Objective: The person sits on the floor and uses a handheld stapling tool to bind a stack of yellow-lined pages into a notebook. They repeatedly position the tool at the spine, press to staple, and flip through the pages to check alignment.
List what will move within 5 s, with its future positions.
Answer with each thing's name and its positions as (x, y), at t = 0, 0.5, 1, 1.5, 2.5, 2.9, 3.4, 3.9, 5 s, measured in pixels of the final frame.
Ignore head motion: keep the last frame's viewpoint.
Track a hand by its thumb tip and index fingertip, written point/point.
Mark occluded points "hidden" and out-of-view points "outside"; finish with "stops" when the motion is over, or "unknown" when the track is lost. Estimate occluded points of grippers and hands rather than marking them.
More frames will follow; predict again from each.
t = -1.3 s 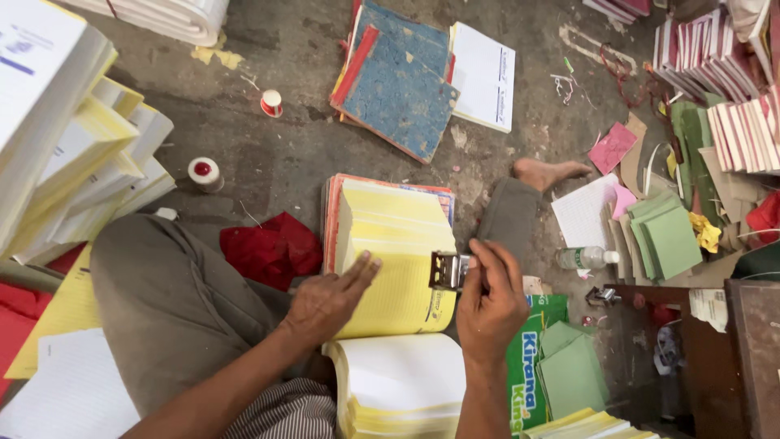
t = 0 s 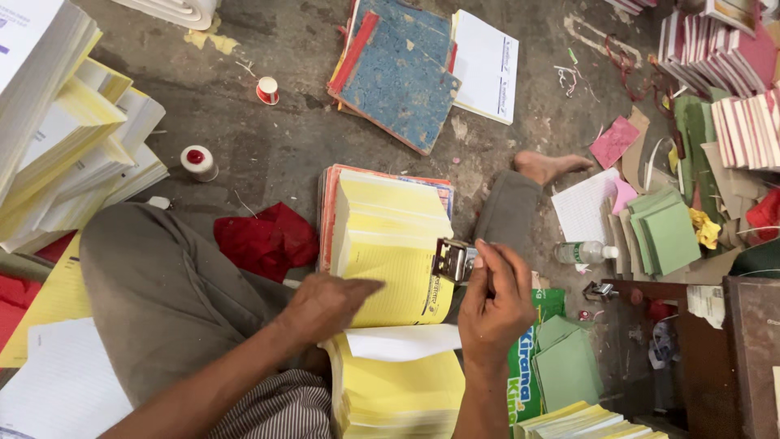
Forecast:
metal handheld stamping tool: (458, 261) (455, 263) (446, 256) (447, 260) (481, 273) (490, 272) (465, 267) (454, 263) (444, 274)
left hand: (360, 292)/(381, 275) (376, 340)/(395, 311) (369, 336)/(391, 312) (375, 320)/(392, 296) (343, 285)/(368, 264) (355, 311)/(374, 287) (369, 320)/(379, 292) (371, 326)/(390, 310) (370, 321)/(384, 292)
right hand: (477, 261)/(478, 245) (476, 259)/(477, 243) (467, 258)/(467, 241) (471, 261)/(470, 243) (508, 268)/(511, 255) (518, 270)/(522, 257) (484, 259)/(487, 245) (475, 263)/(475, 248) (460, 261)/(458, 243)

